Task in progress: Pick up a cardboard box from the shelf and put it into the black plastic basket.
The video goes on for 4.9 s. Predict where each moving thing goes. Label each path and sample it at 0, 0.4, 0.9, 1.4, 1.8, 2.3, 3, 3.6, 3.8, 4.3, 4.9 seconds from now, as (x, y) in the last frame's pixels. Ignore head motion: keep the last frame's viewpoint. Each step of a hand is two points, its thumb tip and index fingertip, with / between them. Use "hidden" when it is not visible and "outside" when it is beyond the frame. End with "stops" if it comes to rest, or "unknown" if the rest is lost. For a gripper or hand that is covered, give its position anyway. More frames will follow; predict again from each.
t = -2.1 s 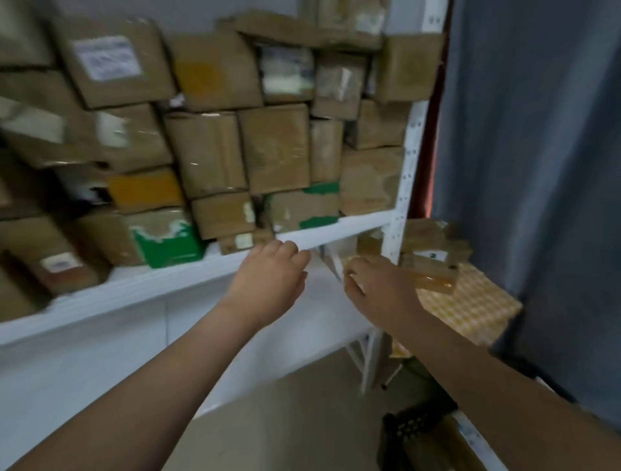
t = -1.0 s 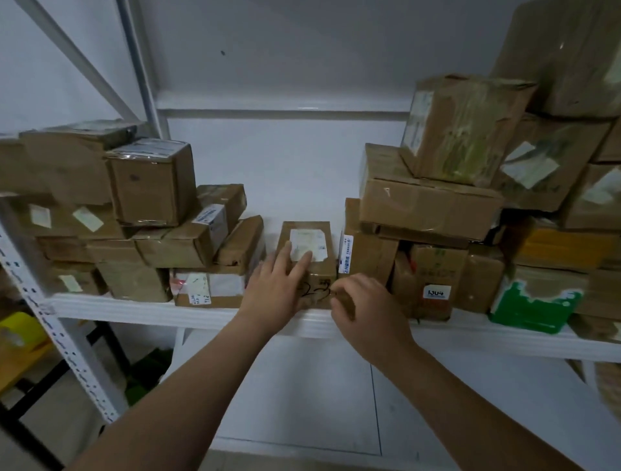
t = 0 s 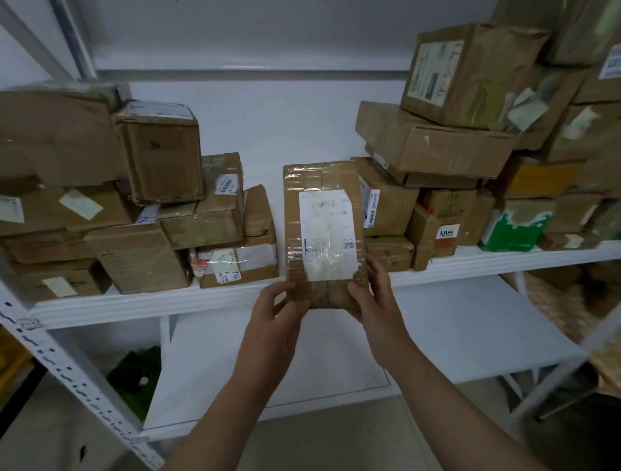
cardboard box marked 4-2-3 in black: (325, 235) (327, 216) (313, 234) (303, 227) (326, 253) stops
cardboard box marked 4-3-41 in red: (471, 78) (471, 78) (471, 78) (471, 78) (471, 78) (460, 76) outside outside outside (297, 141) (300, 192)
left hand: (301, 319)/(305, 304) (302, 304)/(308, 286) (290, 265)/(300, 244) (293, 255)/(292, 244) (336, 201)/(335, 185) (440, 111)/(427, 96) (440, 39)/(429, 29) (381, 61)/outside (349, 66)/(316, 10) (284, 185)/(269, 135) (287, 198)/(287, 181)
right hand: (347, 280)/(358, 252) (349, 265)/(361, 233) (326, 258)/(338, 224) (332, 250)/(327, 229) (381, 184)/(377, 167) (459, 53)/(509, 8) outside (414, 39)/outside (382, 53)/outside (310, 192)/(315, 134) (317, 211)/(310, 179)

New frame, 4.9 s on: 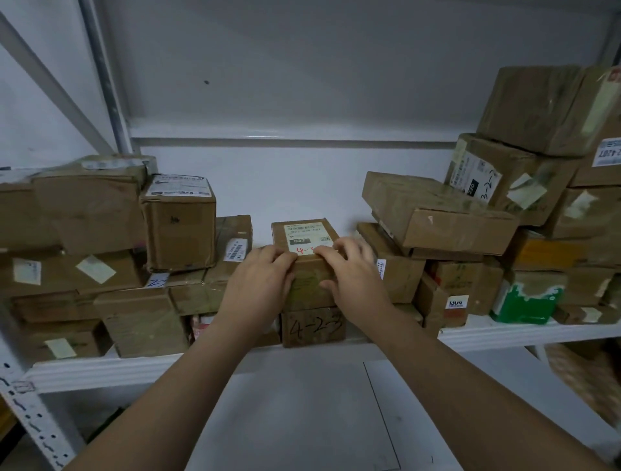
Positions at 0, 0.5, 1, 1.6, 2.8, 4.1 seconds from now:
cardboard box marked 4-3-41 in red: (307, 262) (316, 262) (321, 263) (321, 263) hidden hidden
large flat cardboard box with 220 label: (437, 218) (437, 218) (442, 214) (446, 156) (475, 152) (471, 278)
left hand: (294, 268)/(295, 250) (304, 284)/(304, 255) (435, 215)/(392, 197) (427, 220)/(376, 200) (414, 239)/(342, 208) (408, 301)/(321, 253)
right hand: (323, 280)/(317, 248) (364, 269)/(351, 249) (459, 258)/(470, 208) (491, 249)/(483, 204) (496, 235)/(486, 203) (556, 312)/outside

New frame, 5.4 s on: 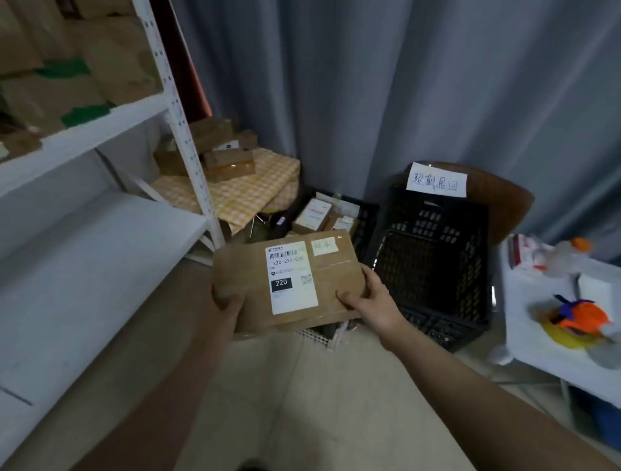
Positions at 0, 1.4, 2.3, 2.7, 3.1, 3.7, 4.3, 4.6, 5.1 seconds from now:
large flat cardboard box with 220 label: (288, 282) (306, 235) (298, 272) (294, 273) (294, 275) (291, 265) (291, 265) hidden hidden
left hand: (244, 290)/(217, 275) (284, 224)/(278, 216) (292, 276)/(294, 248) (286, 278)/(293, 251) (284, 278)/(292, 254) (272, 233)/(277, 224) (75, 151)/(59, 137) outside unknown
right hand: (333, 291)/(353, 262) (327, 232)/(337, 224) (318, 273)/(328, 261) (311, 283)/(316, 257) (313, 278)/(317, 261) (316, 237)/(311, 226) (125, 157)/(121, 148) outside outside

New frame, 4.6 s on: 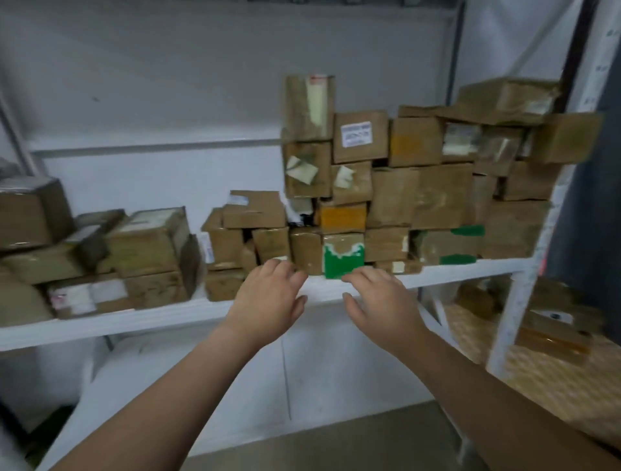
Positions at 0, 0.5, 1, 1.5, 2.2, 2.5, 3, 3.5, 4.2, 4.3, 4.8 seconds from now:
cardboard box marked 4-3-41 in red: (148, 240) (148, 240) (148, 240) (159, 241) (165, 223) (158, 238) stops
small cardboard box with 220 label marked 3-2: (307, 169) (307, 169) (307, 169) (307, 169) (307, 169) (307, 169) (300, 188) (257, 149) (259, 157) (260, 162) (237, 150)
left hand: (296, 308)/(294, 289) (182, 285)/(184, 253) (184, 251)/(176, 226) (144, 251)/(138, 223) (131, 222)/(134, 205) (172, 212)/(185, 194) (225, 212)/(227, 193) (245, 195)/(238, 179) (233, 172)/(194, 139) (236, 178)/(207, 145) (222, 170)/(194, 145)
right hand: (347, 291)/(343, 278) (228, 266)/(228, 239) (240, 235)/(237, 213) (158, 236)/(164, 224) (168, 210)/(172, 189) (210, 228)/(205, 209) (255, 209)/(245, 170) (243, 178)/(255, 135) (278, 146)/(298, 142) (278, 144)/(296, 133) (235, 178)/(257, 135)

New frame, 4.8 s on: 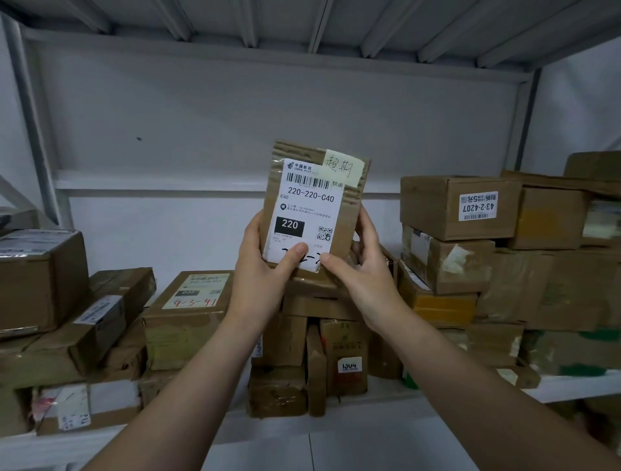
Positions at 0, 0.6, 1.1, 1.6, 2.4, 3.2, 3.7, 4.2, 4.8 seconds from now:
small cardboard box with 220 label marked 3-2: (313, 214) (356, 280) outside hidden outside outside outside outside outside
left hand: (304, 245)/(272, 209) (314, 329)/(290, 273) outside unknown
right hand: (320, 256)/(354, 200) (342, 340)/(401, 286) outside unknown

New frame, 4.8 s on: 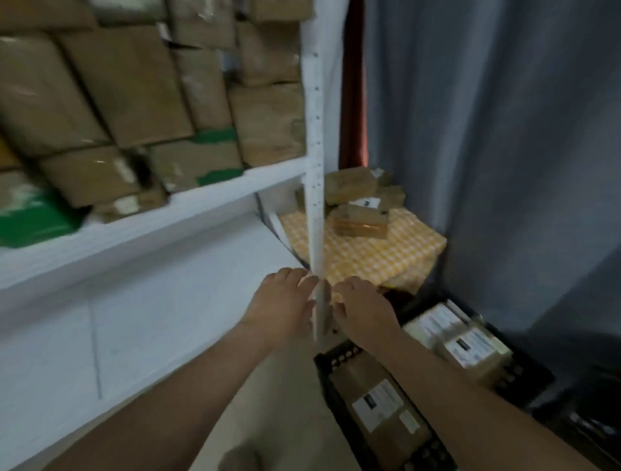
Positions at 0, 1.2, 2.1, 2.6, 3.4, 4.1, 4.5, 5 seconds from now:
left hand: (308, 308)/(309, 289) outside outside unknown
right hand: (333, 295)/(333, 286) outside outside outside outside outside outside outside

